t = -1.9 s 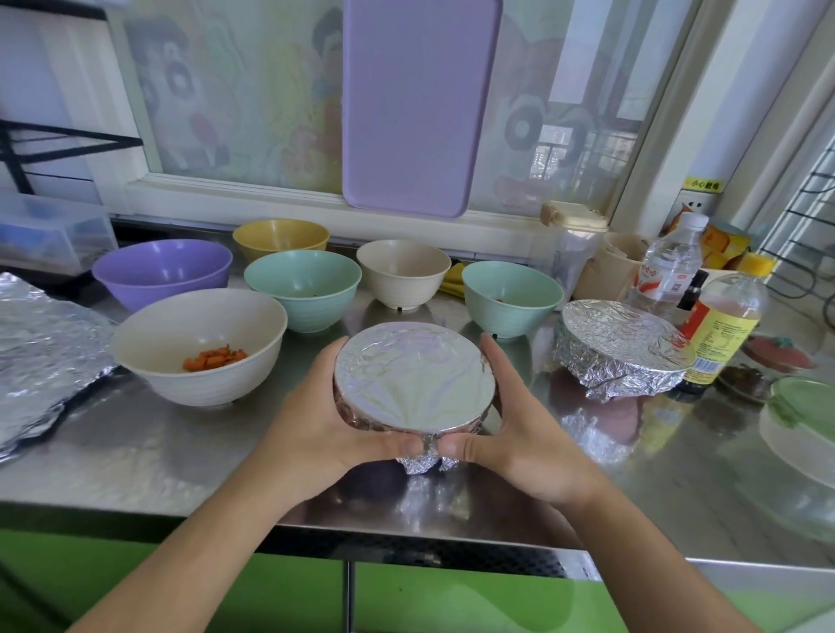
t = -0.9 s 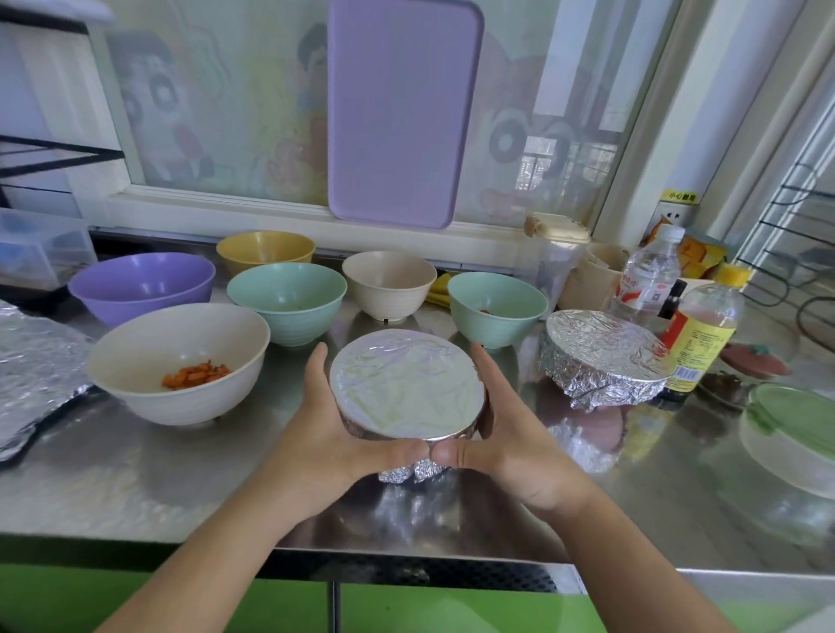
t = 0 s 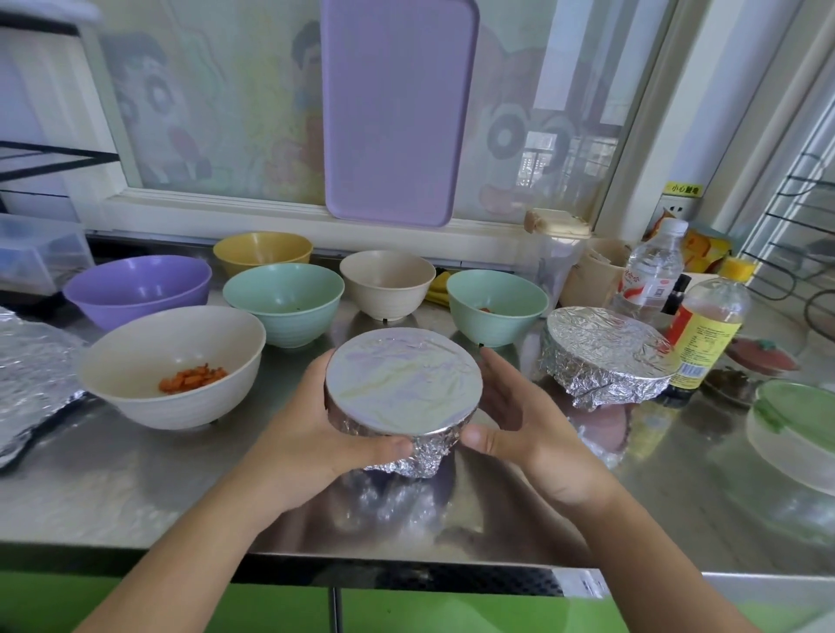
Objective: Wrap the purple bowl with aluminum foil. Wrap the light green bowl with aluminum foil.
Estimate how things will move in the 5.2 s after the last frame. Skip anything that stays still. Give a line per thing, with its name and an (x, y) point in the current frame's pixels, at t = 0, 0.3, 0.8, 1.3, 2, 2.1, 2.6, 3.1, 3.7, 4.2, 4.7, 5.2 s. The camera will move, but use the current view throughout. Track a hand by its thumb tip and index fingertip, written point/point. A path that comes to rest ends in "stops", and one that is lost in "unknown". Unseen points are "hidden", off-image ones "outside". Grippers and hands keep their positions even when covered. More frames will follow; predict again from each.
foil-covered purple bowl: (403, 395) (402, 397) (404, 378) (405, 357) (398, 357) (401, 356) (472, 324) (498, 309) stops
light green bowl with chopped carrot: (496, 307) (496, 307) (496, 307) (496, 307) (501, 285) (507, 267) (567, 236) (437, 364) (401, 406) stops
aluminum foil sheet: (31, 378) (31, 378) (31, 378) (31, 378) (31, 378) (31, 378) (31, 378) (31, 378) (31, 378) (31, 378) (43, 373) outside
left hand: (416, 462)/(368, 351) (425, 451)/(369, 351) (419, 420)/(372, 343) (435, 386)/(381, 315) (418, 386)/(359, 310) (421, 382)/(366, 311) (498, 333)/(470, 295) (359, 326)/(378, 331) (301, 355)/(319, 355) outside outside outside
right hand: (448, 443)/(475, 353) (449, 434)/(459, 372) (440, 407)/(454, 347) (430, 383)/(445, 324) (504, 310)/(491, 312) (512, 296)/(498, 299) (593, 275)/(570, 282) (498, 380)/(471, 415) (483, 353)/(487, 386) (15, 423)/(17, 434) outside outside

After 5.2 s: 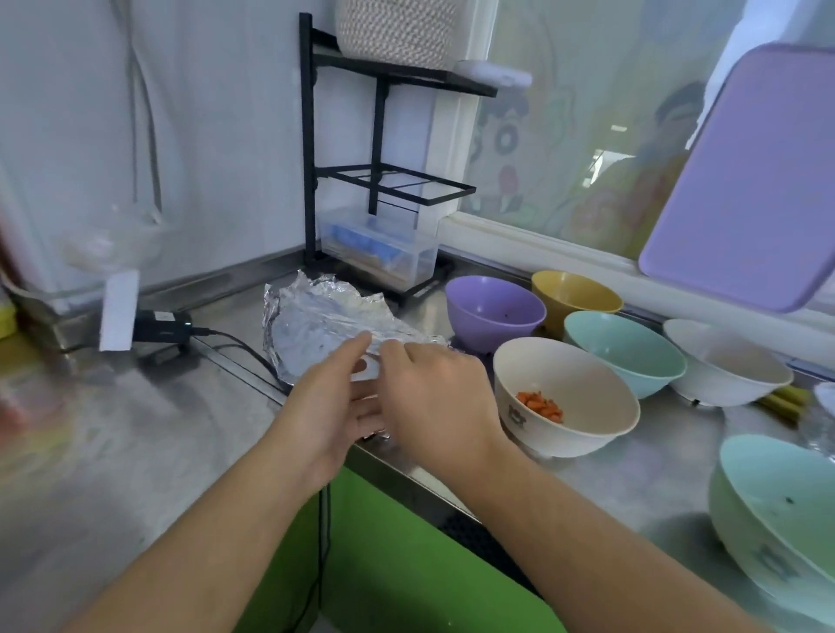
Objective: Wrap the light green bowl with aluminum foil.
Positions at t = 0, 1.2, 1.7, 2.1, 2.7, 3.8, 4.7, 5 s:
aluminum foil sheet: (350, 333) (711, 418) (681, 479) (669, 477) (675, 502) (664, 523) (652, 516) (659, 525)
left hand: (374, 343)/(392, 368) (821, 496)/(828, 552) (790, 452)/(773, 506) (739, 435)/(716, 498) outside/(781, 452) outside/(829, 443) outside/(795, 451) outside/(803, 445)
right hand: (409, 409)/(405, 381) outside outside outside outside (824, 501)/(787, 473) outside/(778, 440) outside/(816, 463)

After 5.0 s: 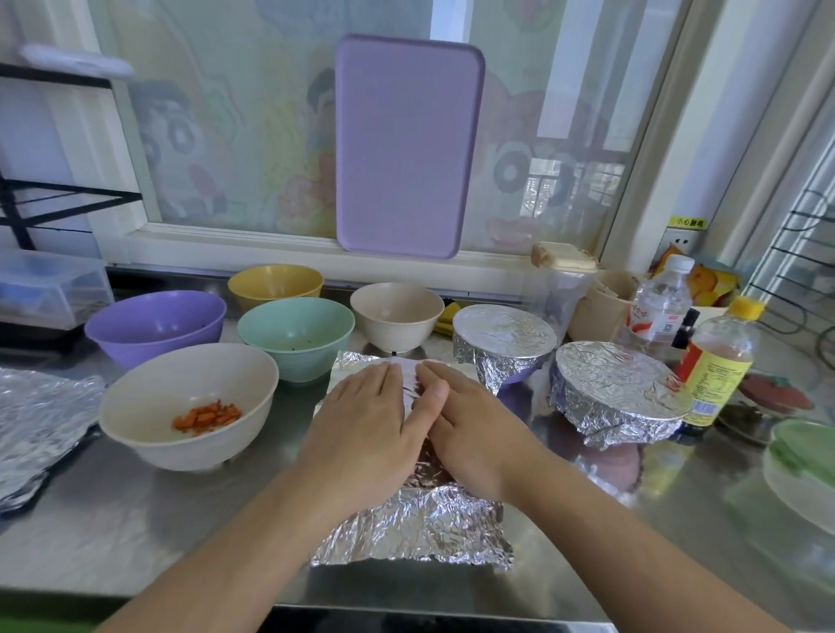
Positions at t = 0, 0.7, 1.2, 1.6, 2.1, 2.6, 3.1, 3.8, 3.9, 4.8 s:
aluminum foil sheet: (415, 463) (415, 451) (421, 446) (427, 445) (428, 443) (429, 443) (427, 445) (432, 440) (437, 442) (438, 458)
left hand: (426, 395)/(402, 371) (430, 423)/(393, 369) (416, 401)/(408, 370) (444, 402)/(410, 356) (441, 405)/(409, 357) (436, 400)/(410, 354) (431, 404)/(411, 356) (421, 398)/(398, 365) (438, 395)/(402, 384) (423, 409)/(407, 358)
right hand: (422, 407)/(409, 383) (455, 401)/(453, 398) (439, 393)/(441, 386) (442, 405)/(432, 367) (437, 393)/(430, 364) (444, 410)/(446, 382) (435, 397)/(422, 365) (457, 424)/(472, 387) (459, 423)/(471, 390) (455, 418)/(471, 420)

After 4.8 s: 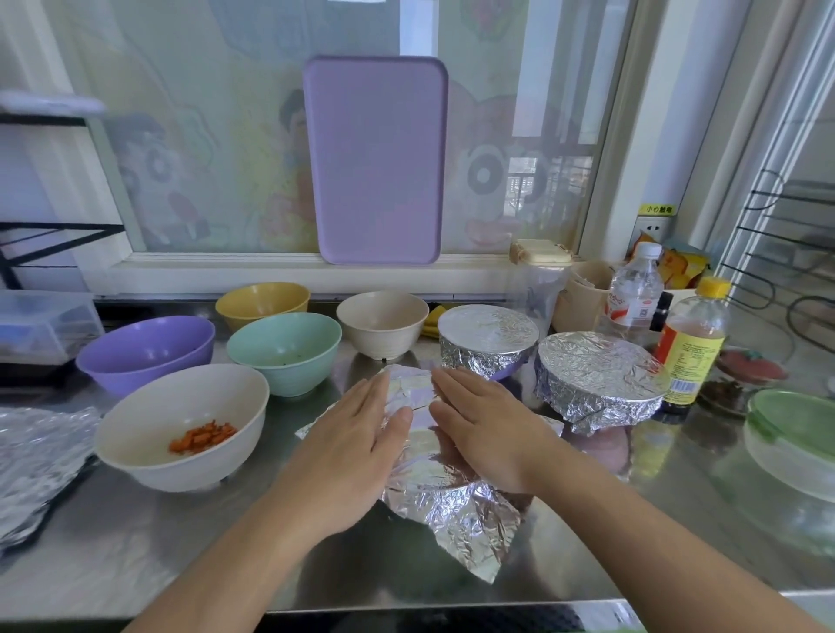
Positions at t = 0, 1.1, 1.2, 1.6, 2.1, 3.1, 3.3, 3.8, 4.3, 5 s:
aluminum foil sheet: (428, 457) (438, 479) (431, 473) (442, 474) (426, 447) (423, 451) (426, 450) (427, 443) stops
left hand: (408, 410)/(391, 362) (429, 431)/(391, 373) (416, 417)/(386, 365) (441, 431)/(415, 383) (436, 445)/(402, 408) (448, 468)/(393, 381) (464, 505)/(394, 381) (453, 512)/(397, 377) (445, 514)/(380, 368) (483, 496)/(384, 368)
right hand: (442, 416)/(459, 418) (448, 422)/(454, 436) (442, 404)/(448, 406) (459, 419)/(462, 435) (466, 435)/(472, 438) (423, 438)/(421, 372) (448, 485)/(438, 378) (460, 508)/(446, 375) (444, 506)/(445, 372) (462, 499)/(449, 378)

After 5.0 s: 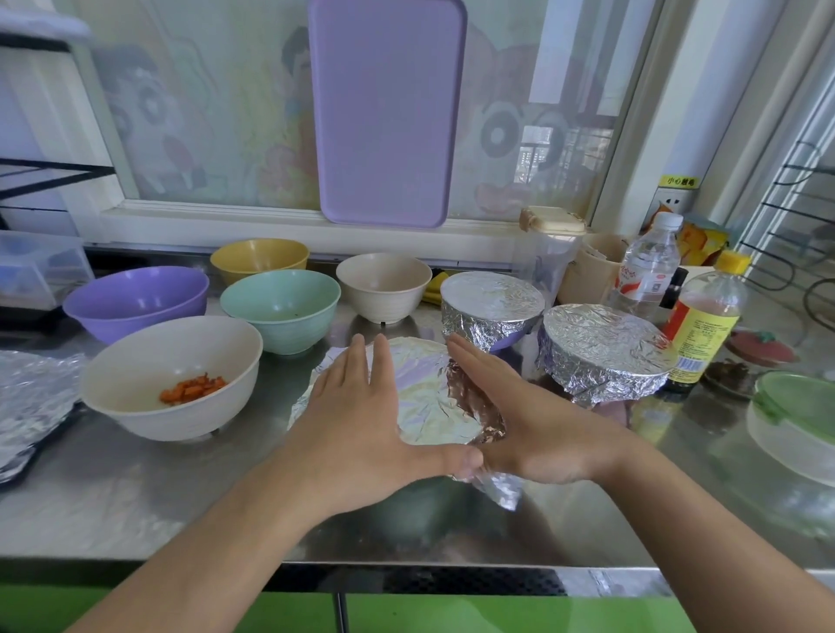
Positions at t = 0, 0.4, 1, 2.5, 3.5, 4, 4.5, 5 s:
aluminum foil sheet: (420, 402) (417, 404) (409, 406) (410, 392) stops
left hand: (480, 459)/(383, 326) (466, 461)/(386, 322) (435, 463)/(384, 320) (443, 470)/(373, 327) (435, 465)/(360, 325) (444, 466)/(365, 321) (432, 473)/(358, 323) (452, 435)/(383, 331)
right hand: (457, 462)/(451, 340) (447, 437)/(441, 339) (422, 369)/(427, 365) (436, 458)/(452, 331) (432, 448)/(453, 339) (442, 455)/(457, 341) (429, 411)/(459, 335) (431, 383)/(448, 322)

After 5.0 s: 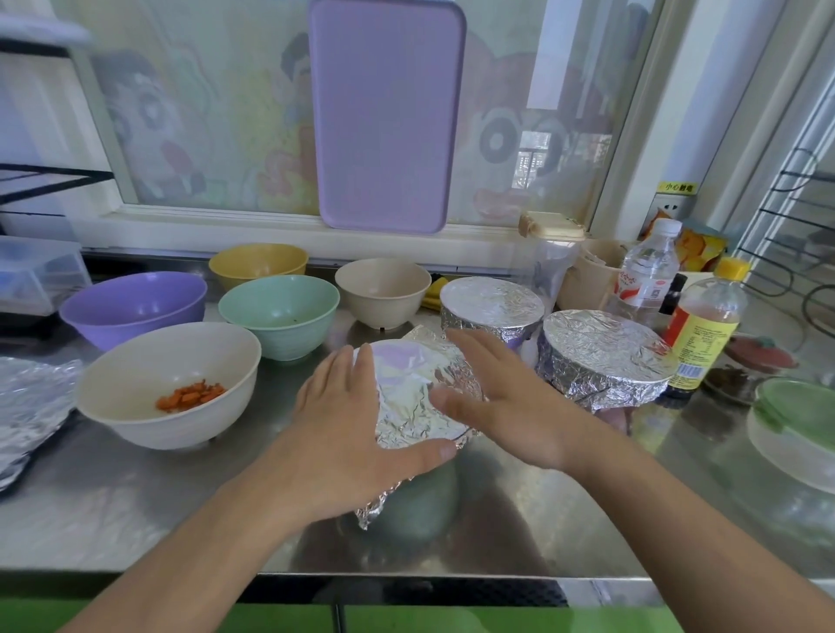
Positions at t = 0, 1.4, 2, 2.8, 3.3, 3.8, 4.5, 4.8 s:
left hand: (453, 444)/(382, 338) (457, 453)/(374, 334) (447, 464)/(375, 331) (426, 470)/(381, 328) (422, 486)/(378, 334) (444, 462)/(382, 327) (456, 454)/(385, 329) (454, 467)/(388, 336)
right hand: (431, 391)/(448, 329) (436, 431)/(439, 344) (443, 465)/(440, 355) (433, 461)/(448, 344) (418, 464)/(447, 338) (457, 428)/(449, 336) (436, 407)/(427, 347) (445, 458)/(435, 355)

